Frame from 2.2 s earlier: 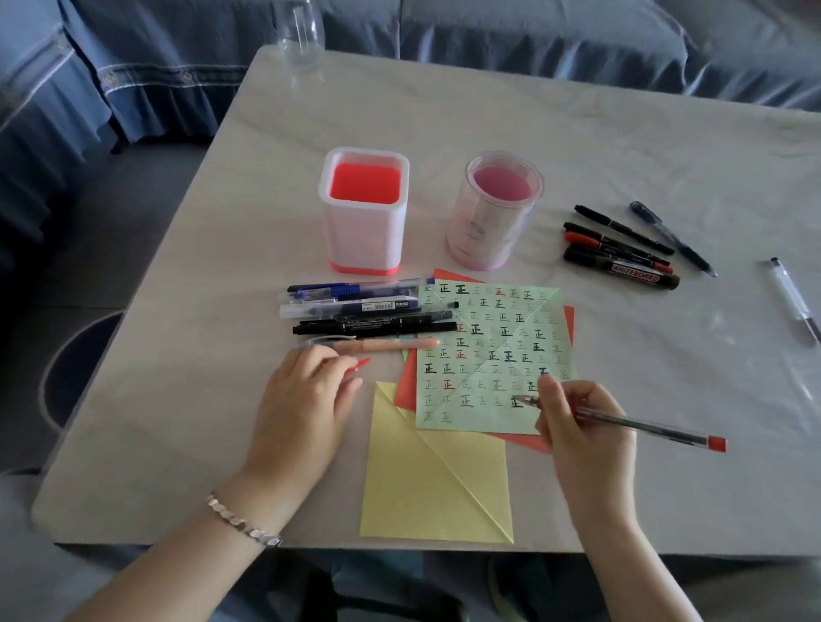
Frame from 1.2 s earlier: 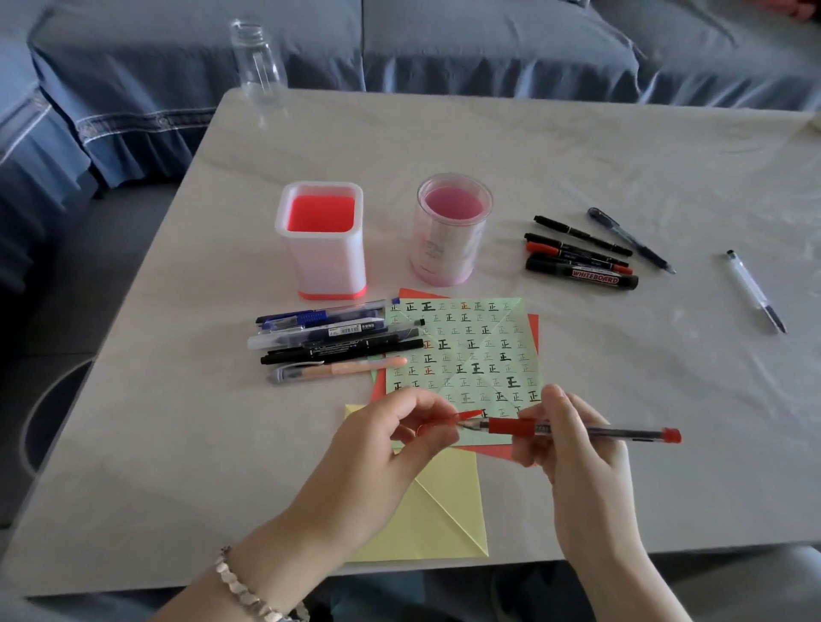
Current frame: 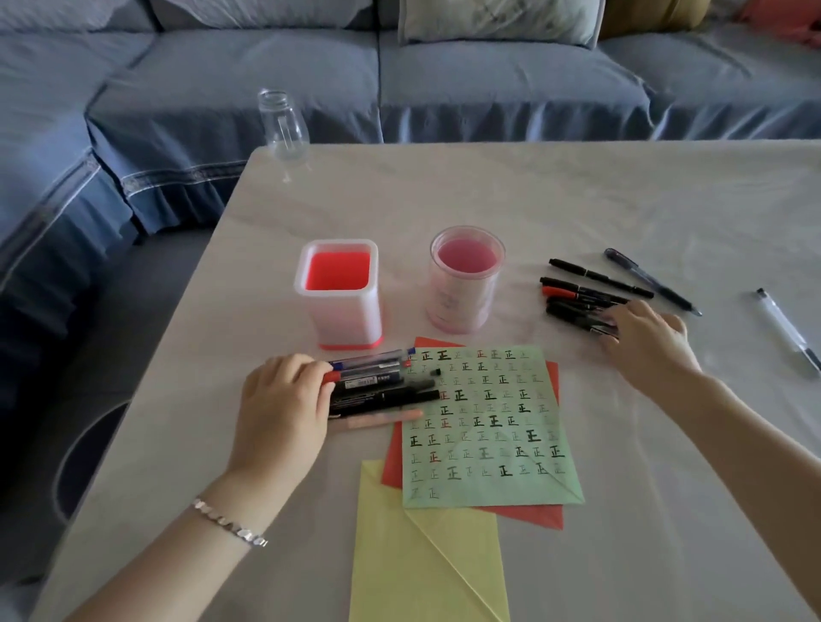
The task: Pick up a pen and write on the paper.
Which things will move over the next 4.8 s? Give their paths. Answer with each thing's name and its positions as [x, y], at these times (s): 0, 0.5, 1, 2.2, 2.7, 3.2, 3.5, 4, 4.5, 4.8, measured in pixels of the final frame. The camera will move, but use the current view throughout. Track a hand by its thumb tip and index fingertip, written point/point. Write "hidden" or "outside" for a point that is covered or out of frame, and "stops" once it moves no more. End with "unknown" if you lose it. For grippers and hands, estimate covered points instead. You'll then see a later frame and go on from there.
red gel pen with clear barrel: [359, 371] [362, 397] [459, 433] [451, 463] [349, 372] stops
gel pen cap with red clip: [400, 454] [315, 440] hidden hidden [296, 383] stops
thick black whiteboard marker: [603, 327] [517, 431] [536, 446] [626, 469] [603, 467] [592, 470] [540, 478] [517, 499] [505, 498] [507, 497]
wide black marker cap: [562, 312] hidden hidden hidden hidden [338, 442] stops
left hand: [322, 382]/[320, 377] [487, 441]/[489, 397] [500, 482]/[506, 473] [431, 454]/[428, 455] [349, 423]/[354, 401] [413, 515]/[437, 475] [434, 544]/[451, 518] [433, 536]/[452, 511] stops
right hand: [608, 331]/[605, 315] [505, 439]/[496, 429] [481, 432]/[515, 464] [585, 430]/[605, 470] [566, 430]/[583, 468] [559, 428]/[555, 457] [488, 445]/[493, 448] [476, 464]/[490, 499] [465, 463]/[483, 500] [468, 461]/[485, 501]

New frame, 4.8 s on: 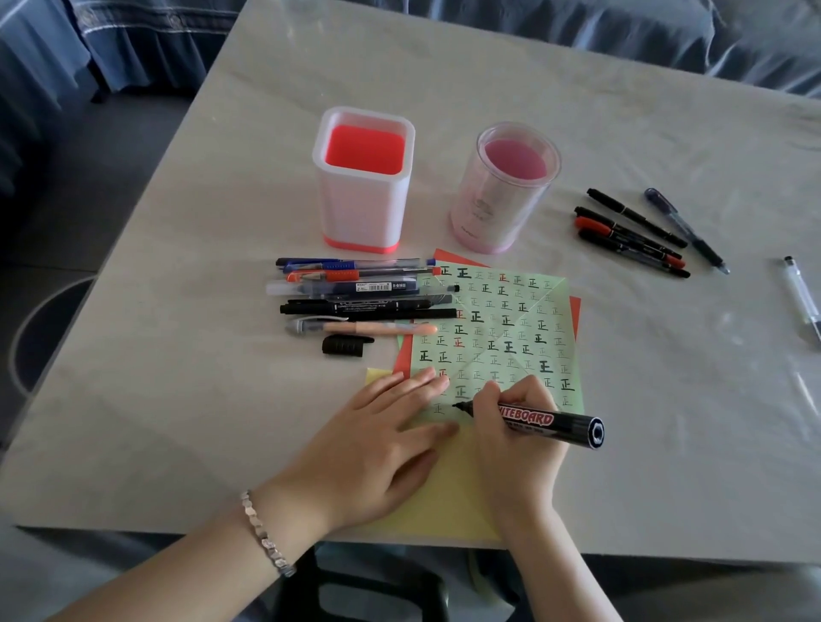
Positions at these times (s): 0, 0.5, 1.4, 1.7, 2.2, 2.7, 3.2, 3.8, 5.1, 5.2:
thick black whiteboard marker: [530, 419] [535, 422] [531, 421] [545, 422] [619, 429] [600, 399] [601, 401] [670, 373] [369, 276] [369, 276]
wide black marker cap: [344, 345] [344, 345] [344, 345] [344, 345] [357, 346] [410, 361] [481, 385] [569, 362] [311, 285] [311, 285]
slim black twin-tip marker: [634, 254] [634, 254] [634, 254] [634, 254] [634, 254] [634, 254] [634, 254] [634, 254] [586, 366] [606, 338]
left hand: [437, 445]/[454, 428] [437, 445]/[455, 426] [437, 444]/[454, 427] [437, 444]/[454, 427] [349, 363]/[356, 336] [426, 361]/[434, 348] [507, 390]/[519, 387] [612, 363]/[587, 380] [592, 356]/[573, 347] [594, 352]/[579, 348]
right hand: [486, 381]/[501, 421] [489, 392]/[505, 426] [482, 391]/[502, 426] [501, 394]/[516, 424] [550, 375]/[567, 397] [603, 362]/[531, 361] [578, 365]/[545, 388] [620, 332]/[603, 376] [603, 369]/[608, 350] [664, 372]/[669, 333]

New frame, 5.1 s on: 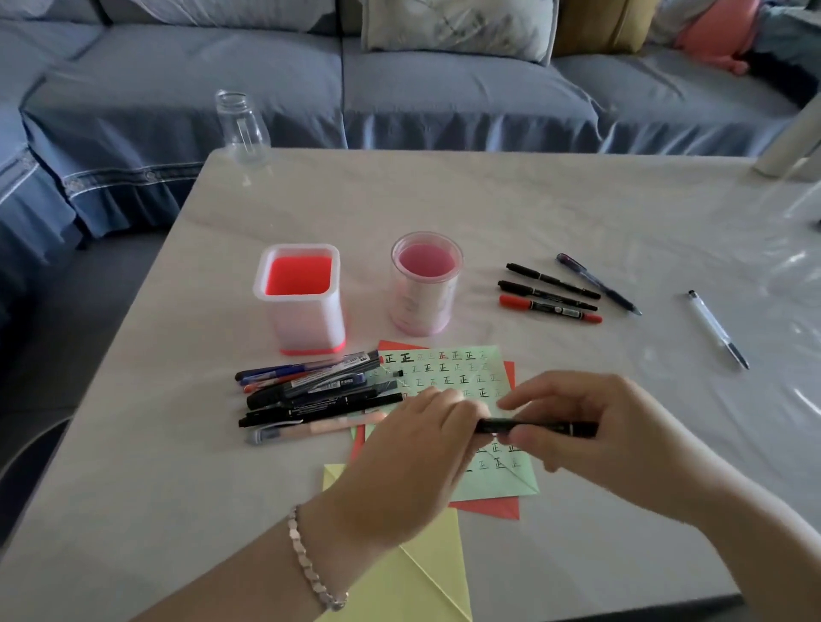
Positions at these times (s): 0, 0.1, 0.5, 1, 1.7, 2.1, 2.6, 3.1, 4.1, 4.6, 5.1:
slim black twin-tip marker: [520, 427] [527, 399] [522, 443] [560, 472] [512, 483] [509, 485] [511, 484] [509, 484] [509, 485] [550, 475] [522, 469]
slim black marker cap: hidden hidden [446, 473] [309, 459] [308, 461] [308, 461] [308, 461] [308, 461] [308, 461] [323, 462] [366, 461]
left hand: [492, 425]/[484, 418] [487, 423]/[484, 419] [484, 470]/[498, 464] [334, 467]/[336, 442] [412, 530]/[431, 507] [412, 532]/[429, 508] [410, 530]/[427, 507] [410, 530]/[428, 506] [410, 530]/[427, 507] [319, 468]/[323, 439] [384, 458]/[390, 449]
right hand: [493, 438]/[493, 421] [516, 439]/[524, 403] [458, 404]/[503, 455] [513, 439]/[490, 446] [460, 448]/[471, 498] [456, 455]/[468, 499] [460, 455]/[471, 498] [461, 461]/[472, 502] [466, 463]/[476, 500] [491, 436]/[494, 472] [522, 424]/[470, 455]

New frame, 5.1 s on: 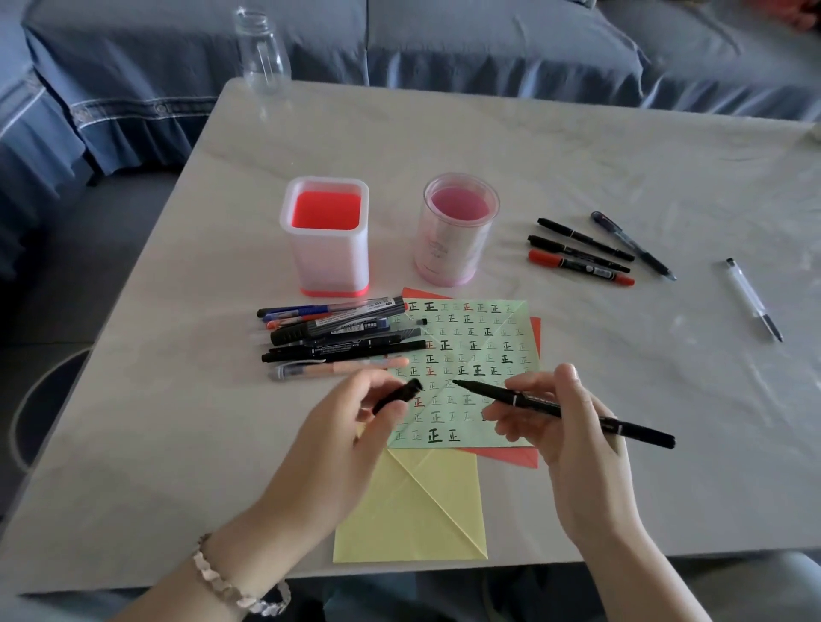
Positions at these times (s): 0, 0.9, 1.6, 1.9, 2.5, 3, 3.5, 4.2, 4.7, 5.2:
slim black twin-tip marker: [563, 412] [581, 407] [442, 335] [351, 290] [332, 297] stops
slim black marker cap: [398, 396] [499, 404] [398, 345] [312, 295] [291, 297] stops
red and black twin-tip marker: [581, 268] [581, 268] [581, 268] [585, 288] [510, 354] [533, 377] [574, 396] [578, 422] [549, 433] [541, 431]
red marker cap: [545, 259] [545, 259] [545, 259] [556, 267] [517, 320] [455, 404] [398, 402] [343, 401] stops
left hand: [414, 397]/[420, 388] [525, 404]/[510, 414] [427, 337]/[421, 336] [328, 297]/[325, 295] [466, 361]/[465, 351] [490, 400]/[504, 420] [371, 392]/[365, 399] [444, 478]/[467, 452] [441, 469]/[466, 450] [439, 472]/[467, 450]
right hand: [565, 368]/[506, 396] [547, 361]/[574, 416] [601, 282]/[593, 251] [594, 290]/[588, 279] [500, 365]/[511, 353] [477, 356]/[509, 387] [540, 363]/[542, 394] [513, 379]/[519, 423] [493, 396]/[507, 440] [488, 401]/[504, 441]

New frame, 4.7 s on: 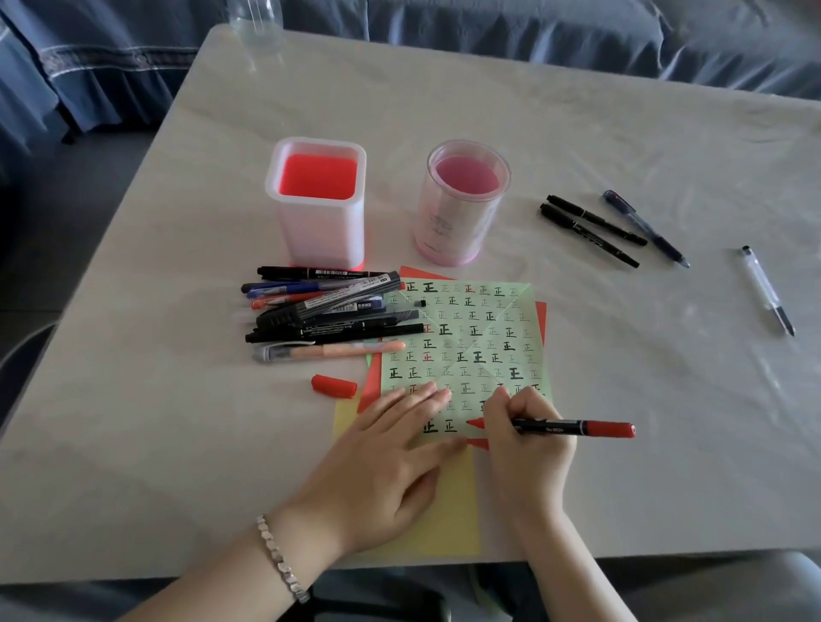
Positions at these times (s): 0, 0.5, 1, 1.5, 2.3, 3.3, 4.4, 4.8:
red and black twin-tip marker: [552, 427] [544, 426] [548, 427] [553, 428] [556, 428] [618, 433] [724, 396] [725, 352]
red marker cap: [335, 386] [335, 386] [335, 386] [335, 386] [335, 386] [392, 401] [561, 361] [633, 344]
left hand: [437, 462]/[463, 441] [434, 465]/[464, 441] [434, 463]/[463, 442] [432, 463]/[461, 442] [432, 463]/[461, 442] [420, 405]/[414, 397] [609, 395]/[589, 395] [663, 346]/[629, 341]
right hand: [494, 386]/[507, 433] [488, 391]/[505, 435] [494, 395]/[513, 440] [496, 391]/[512, 438] [505, 400]/[514, 438] [587, 379]/[566, 412] [657, 349]/[641, 392] [665, 317]/[665, 349]

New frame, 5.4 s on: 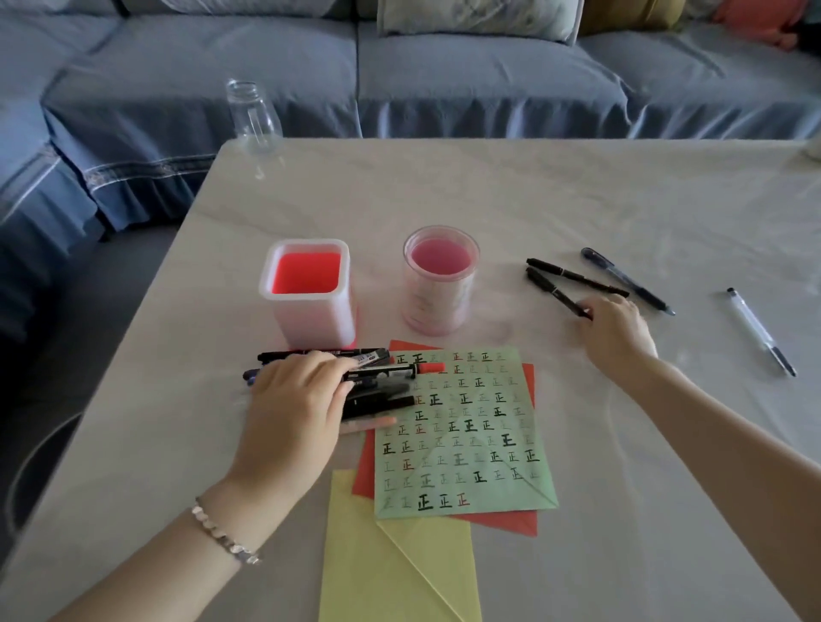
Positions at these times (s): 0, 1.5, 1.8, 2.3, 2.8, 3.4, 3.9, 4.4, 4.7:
red and black twin-tip marker: [378, 372] [326, 355] stops
slim black marker with lettering: [567, 301] [580, 500] [607, 478] [601, 486] [564, 492] [556, 495] [562, 495] stops
slim black marker cap: [540, 280] [482, 523] [391, 443] [346, 465] stops
left hand: [340, 377]/[342, 364] [534, 508]/[550, 516] [403, 444]/[410, 439] [452, 539]/[474, 514] [459, 536]/[478, 512] stops
right hand: [587, 322]/[576, 306] [515, 467]/[557, 523] [560, 425]/[556, 462] [523, 439]/[538, 484] [509, 455]/[524, 503] [503, 461]/[519, 509] [506, 469]/[523, 510] stops

